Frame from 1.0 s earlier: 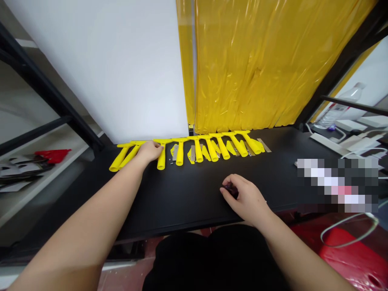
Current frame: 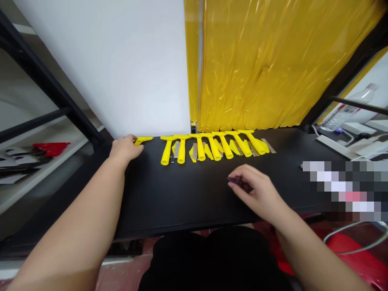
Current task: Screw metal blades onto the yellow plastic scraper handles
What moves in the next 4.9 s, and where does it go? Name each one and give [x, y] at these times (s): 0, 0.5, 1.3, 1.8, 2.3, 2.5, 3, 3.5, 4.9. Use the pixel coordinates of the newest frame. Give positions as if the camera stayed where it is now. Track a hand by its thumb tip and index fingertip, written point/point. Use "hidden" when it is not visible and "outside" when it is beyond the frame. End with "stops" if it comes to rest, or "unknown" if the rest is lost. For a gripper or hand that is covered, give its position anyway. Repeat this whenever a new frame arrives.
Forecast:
yellow plastic scraper handle: [139, 142] [136, 134] [192, 178] [195, 177] [201, 186] [200, 187] [201, 185] [200, 185] [198, 182]
small dark red screwdriver: [238, 183] [259, 118] [243, 120] [230, 147] [235, 144] [223, 158] [217, 157] [215, 159] [211, 159]
metal scraper blade: hidden hidden [218, 174] [216, 173] [222, 189] [221, 189] [222, 187] [221, 187] [218, 185]
yellow plastic clamp plate: hidden hidden [212, 175] [210, 173] [217, 189] [215, 189] [216, 187] [216, 187] [213, 185]
left hand: [141, 146]/[135, 139] [139, 143]/[132, 134] [203, 185]/[205, 177] [204, 186]/[201, 176] [201, 191]/[210, 186] [201, 193]/[210, 188] [202, 191]/[206, 189] [202, 191]/[206, 189] [198, 187]/[206, 187]
right hand: [232, 183]/[230, 181] [264, 106]/[269, 116] [247, 118]/[251, 119] [236, 130]/[231, 134] [238, 129]/[234, 133] [222, 151]/[220, 150] [211, 161]/[215, 159] [208, 165]/[216, 157] [213, 157]/[208, 150]

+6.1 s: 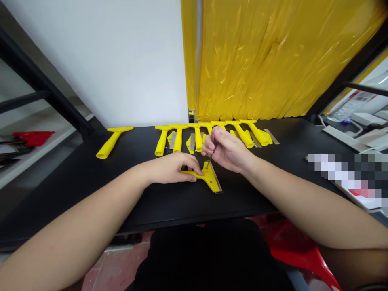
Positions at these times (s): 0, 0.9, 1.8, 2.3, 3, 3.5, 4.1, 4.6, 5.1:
small dark red screwdriver: [210, 151] [209, 151] [210, 150] [211, 149] [209, 151] [224, 146] [219, 159] [218, 159] [216, 167]
right hand: [212, 131]/[214, 140] [209, 130]/[210, 140] [207, 131]/[211, 137] [207, 124]/[209, 141] [207, 128]/[209, 138] [230, 111]/[224, 139] [218, 148]/[221, 157] [215, 150]/[219, 158] [211, 170]/[223, 162]

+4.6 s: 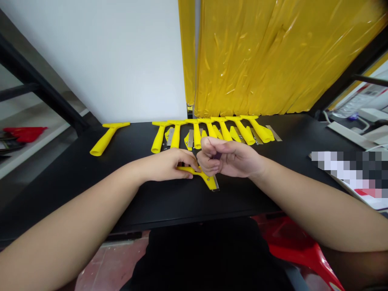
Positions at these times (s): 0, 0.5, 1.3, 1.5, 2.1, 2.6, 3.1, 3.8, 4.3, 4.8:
small dark red screwdriver: [216, 157] [213, 165] [212, 165] [212, 162] [210, 169] [218, 158] [214, 159] [212, 166] [211, 167] [218, 165]
right hand: [212, 147]/[218, 155] [209, 169]/[222, 160] [215, 154]/[205, 169] [214, 152]/[213, 157] [216, 146]/[222, 167] [213, 138]/[215, 165] [214, 136]/[210, 160] [213, 143]/[213, 159] [214, 150]/[211, 164] [217, 158]/[218, 166]

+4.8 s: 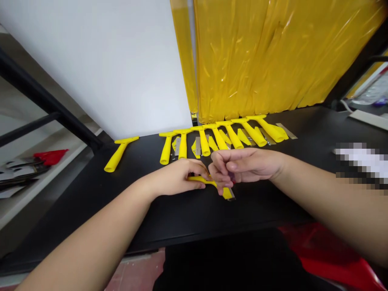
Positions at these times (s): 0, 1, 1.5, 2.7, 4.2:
yellow plastic scraper handle: [202, 180] [203, 180] [203, 179] [202, 180] [199, 171]
small dark red screwdriver: [230, 174] [228, 162] [229, 169] [224, 174] [241, 137]
yellow plastic clamp plate: [226, 192] [224, 188] [225, 190] [223, 187] [219, 175]
left hand: [206, 188]/[213, 185] [206, 187]/[214, 183] [207, 187]/[214, 183] [205, 186]/[216, 185] [201, 176]/[210, 174]
right hand: [228, 166]/[230, 174] [223, 138]/[228, 159] [229, 159]/[234, 166] [224, 152]/[227, 169] [257, 91]/[242, 127]

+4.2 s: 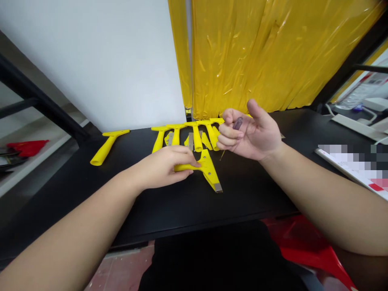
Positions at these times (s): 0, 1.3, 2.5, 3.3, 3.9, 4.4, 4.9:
yellow plastic scraper handle: [190, 167] [184, 176] [180, 180] [179, 181] [178, 179] [176, 172] [180, 174]
small dark red screwdriver: [232, 134] [220, 153] [222, 153] [223, 168] hidden hidden hidden
yellow plastic clamp plate: [209, 171] [209, 175] [210, 180] stops
left hand: [192, 171]/[201, 170] [195, 169]/[201, 169] [198, 172]/[199, 174] [197, 173]/[199, 176] [196, 171]/[197, 174] [188, 163]/[188, 160] [190, 161]/[189, 147]
right hand: [250, 90]/[233, 124] [208, 165]/[207, 154] [214, 169]/[213, 166] [217, 179]/[209, 185] [221, 166]/[220, 165] [214, 173]/[216, 174] [228, 159]/[223, 160]

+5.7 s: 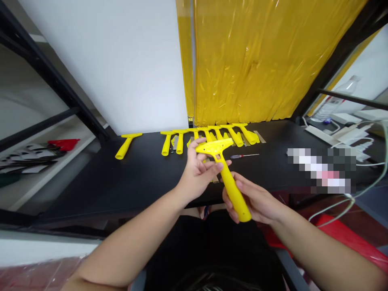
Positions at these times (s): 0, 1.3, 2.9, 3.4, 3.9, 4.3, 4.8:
yellow plastic scraper handle: [226, 174] [181, 177] [210, 179] [210, 180] [212, 170] [210, 155] [168, 155]
yellow plastic clamp plate: [204, 165] [204, 165] [204, 165] [154, 147] [157, 145] stops
left hand: [225, 164]/[207, 140] [165, 174]/[165, 163] [146, 135]/[152, 135] [155, 156]/[153, 150] [155, 144]/[155, 141] [200, 170]/[199, 159] [172, 155]/[172, 152]
right hand: [234, 180]/[223, 183] [190, 181]/[184, 174] [221, 185]/[217, 177] [222, 185]/[218, 178] [227, 178]/[223, 171] [220, 172]/[220, 165] [192, 193]/[186, 171]

